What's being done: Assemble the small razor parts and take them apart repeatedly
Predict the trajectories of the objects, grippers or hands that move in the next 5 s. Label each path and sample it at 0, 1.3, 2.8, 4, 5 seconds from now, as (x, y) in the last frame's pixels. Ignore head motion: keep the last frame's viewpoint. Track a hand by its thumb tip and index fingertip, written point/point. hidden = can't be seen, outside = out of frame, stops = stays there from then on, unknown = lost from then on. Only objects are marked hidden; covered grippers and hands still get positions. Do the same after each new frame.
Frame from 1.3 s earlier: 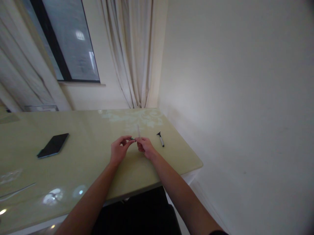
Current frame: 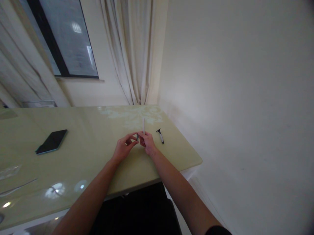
small razor blade cartridge: (137, 138) (135, 137) (126, 134) stops
white toothbrush with dark bristles: (144, 129) (139, 130) (138, 136) (137, 141) (139, 138)
left hand: (138, 141)/(137, 133) (137, 140)/(135, 133) (129, 137)/(128, 132) stops
right hand: (138, 133)/(139, 135) (133, 137)/(135, 139) (136, 135)/(133, 141) (138, 139)/(134, 143) (138, 138)/(136, 142)

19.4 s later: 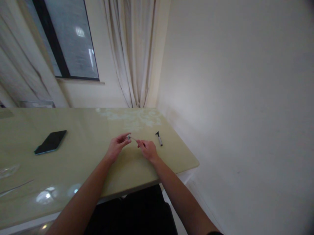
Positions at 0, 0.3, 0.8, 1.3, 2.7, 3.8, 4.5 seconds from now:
white toothbrush with dark bristles: (138, 142) (138, 141) (139, 140) (138, 142) (138, 141) (138, 142) (143, 137)

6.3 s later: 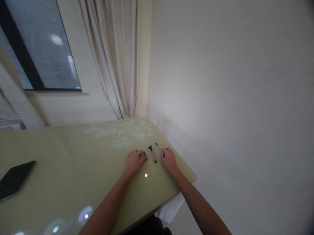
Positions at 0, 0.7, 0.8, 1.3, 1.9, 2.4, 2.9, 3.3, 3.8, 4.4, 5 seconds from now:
left hand: (146, 157)/(145, 153) (145, 159)/(144, 154) (145, 159)/(144, 155) (147, 158)/(146, 155) (147, 158)/(146, 154) (139, 150)/(140, 155) (139, 149)/(133, 158) (138, 150)/(135, 157) (137, 152)/(133, 158) (139, 154)/(133, 161) (143, 158)/(142, 154)
right hand: (164, 154)/(160, 151) (164, 156)/(160, 150) (163, 156)/(160, 150) (165, 154)/(163, 150) (163, 152)/(163, 148) (163, 149)/(162, 147) (162, 149)/(161, 148) (162, 148)/(160, 149) (158, 141)/(154, 147) (161, 142)/(155, 151) (157, 143)/(154, 149)

